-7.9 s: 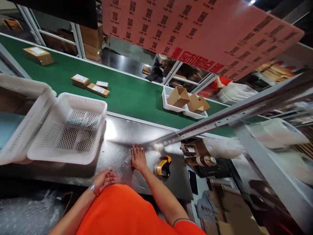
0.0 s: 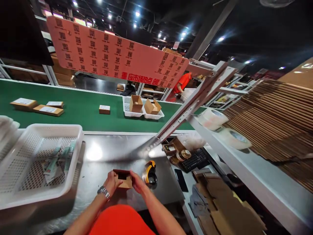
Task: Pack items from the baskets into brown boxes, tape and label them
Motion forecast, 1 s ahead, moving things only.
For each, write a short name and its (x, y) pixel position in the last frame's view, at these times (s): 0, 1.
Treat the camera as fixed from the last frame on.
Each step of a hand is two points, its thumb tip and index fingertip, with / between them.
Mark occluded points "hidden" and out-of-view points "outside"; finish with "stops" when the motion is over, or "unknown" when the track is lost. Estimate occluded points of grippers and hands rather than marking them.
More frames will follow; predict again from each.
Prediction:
yellow and black tape dispenser: (150, 174) (143, 168)
left hand: (121, 180)/(118, 175) (123, 171)/(120, 167)

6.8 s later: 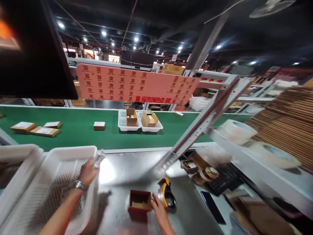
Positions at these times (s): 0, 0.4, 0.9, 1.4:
slim teal and white packet: (99, 159) (149, 194) (145, 199) (143, 193)
left hand: (96, 168)/(98, 163) (144, 205)/(145, 200) (139, 207)/(139, 196) (130, 197)/(132, 192)

